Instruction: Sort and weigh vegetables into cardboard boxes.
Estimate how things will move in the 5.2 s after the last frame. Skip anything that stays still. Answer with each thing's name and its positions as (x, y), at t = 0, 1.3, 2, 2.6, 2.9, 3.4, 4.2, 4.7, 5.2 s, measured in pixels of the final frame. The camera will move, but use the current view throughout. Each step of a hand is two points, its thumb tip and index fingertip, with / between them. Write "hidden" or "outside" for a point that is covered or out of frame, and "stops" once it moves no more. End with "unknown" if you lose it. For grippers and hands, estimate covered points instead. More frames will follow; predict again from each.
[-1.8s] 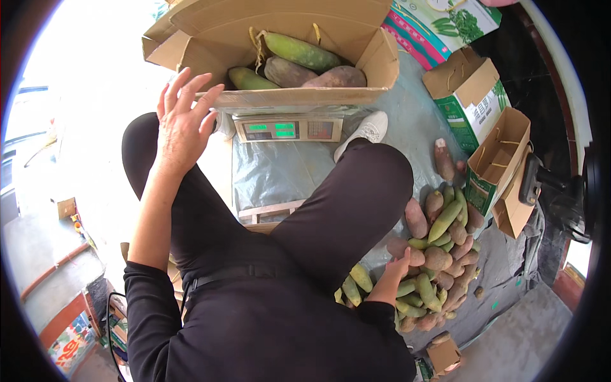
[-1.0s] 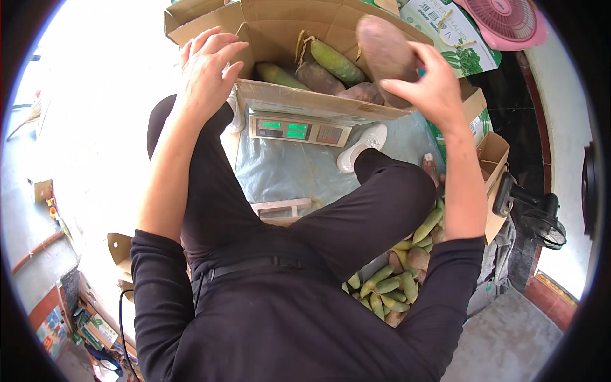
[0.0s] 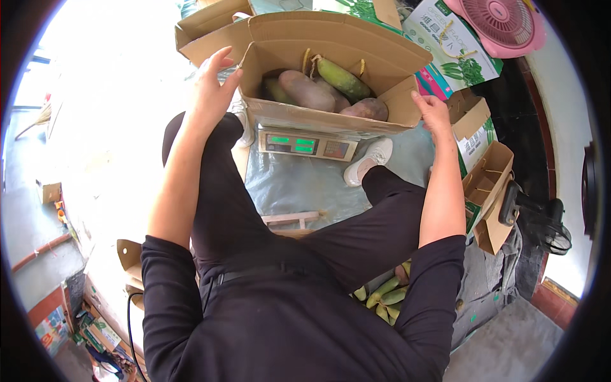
cardboard box with yellow rope handles: (329, 81) (315, 70) (142, 124) (131, 192) (139, 196) (136, 198) (159, 217) stops
left hand: (238, 71)/(230, 48) (237, 64)/(221, 76) (113, 158)/(109, 166) (121, 213)/(114, 215) (175, 225)/(173, 218) (167, 228)/(172, 221) (135, 228)/(137, 220) (220, 148)/(233, 136) (273, 147)/(281, 140)
right hand: (414, 92)/(416, 101) (408, 81)/(410, 85) (210, 84)/(226, 81) (183, 157)/(199, 148) (200, 78)/(210, 84) (352, 92)/(354, 97) (343, 112)/(345, 114) (462, 148)/(460, 149) (463, 208)/(473, 202)

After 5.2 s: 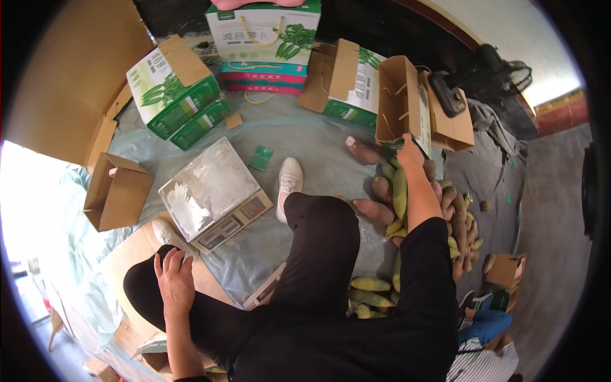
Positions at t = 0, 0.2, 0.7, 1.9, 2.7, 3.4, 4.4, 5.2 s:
green and white cardboard box with rope handles: (403, 103) (403, 102) (412, 114) (122, 235) (193, 194) (202, 195) (195, 188) (182, 200)
long green radish: (400, 193) (400, 193) (400, 193) (400, 193) (400, 193) (400, 193) (400, 187) (234, 146)
left hand: (187, 266)/(189, 257) (187, 265)/(188, 258) (191, 266)/(193, 257) (140, 254)/(109, 234) (183, 234)/(180, 217) (176, 240)/(165, 213) (176, 240)/(170, 234) (179, 234)/(174, 231)
right hand: (402, 150)/(406, 136) (400, 147)/(405, 133) (434, 130)/(435, 126) (261, 163)/(227, 151) (338, 229)/(337, 224) (363, 245)/(361, 244) (392, 200)/(403, 203) (278, 160)/(272, 138)

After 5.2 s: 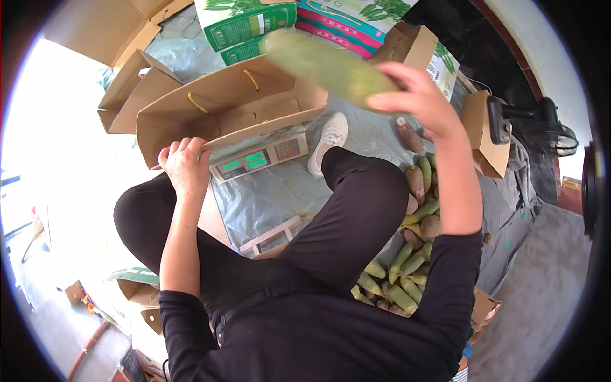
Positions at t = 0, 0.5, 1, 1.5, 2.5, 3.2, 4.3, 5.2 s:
long green radish: (329, 69) (220, 131) hidden hidden (242, 133) stops
reddish purple radish: (411, 203) (411, 203) (411, 203) (396, 189) (412, 132) (250, 105) (268, 100) (268, 100)
left hand: (206, 151)/(202, 146) (209, 149)/(204, 142) (198, 149)/(192, 144) (195, 151)/(189, 144) (208, 157)/(205, 154) (212, 157)/(208, 153) (195, 147)/(187, 140) (196, 154)/(190, 145)
right hand: (374, 103)/(366, 80) (229, 125)/(235, 110) (399, 84)/(397, 70) (401, 188)/(406, 184) (420, 141)/(432, 127) (263, 119)/(246, 95) (431, 204)/(437, 207) (430, 219)/(426, 222)

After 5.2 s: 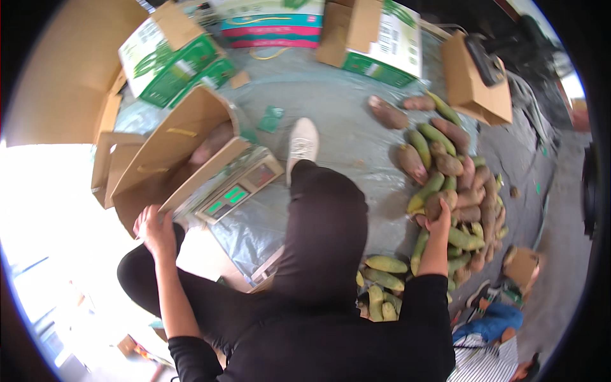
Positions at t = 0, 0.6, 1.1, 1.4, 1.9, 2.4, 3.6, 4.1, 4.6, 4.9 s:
plump brownish radish: (440, 203) (344, 89) (160, 178) (167, 177) (177, 176) (177, 176) (177, 176) (177, 176) (177, 176) hidden
short green radish: (426, 192) (426, 192) (426, 192) (426, 192) (426, 192) (426, 192) (346, 128) (140, 169) hidden hidden
left hand: (168, 214)/(160, 208) (177, 209)/(171, 208) (177, 212)/(172, 210) (173, 209)/(167, 207) (168, 206)/(160, 202) (162, 203)/(150, 198) (176, 212)/(170, 211) (176, 211)/(170, 208) (171, 206)/(163, 201) (170, 201)/(160, 194)
right hand: (441, 198)/(438, 201) (361, 132)/(367, 79) (177, 191)/(169, 156) (167, 192)/(159, 175) (351, 118)/(354, 102) (394, 231)/(398, 227) (348, 140)/(357, 123) (174, 169)/(160, 143) (217, 128)/(212, 97) (394, 203)/(397, 190)

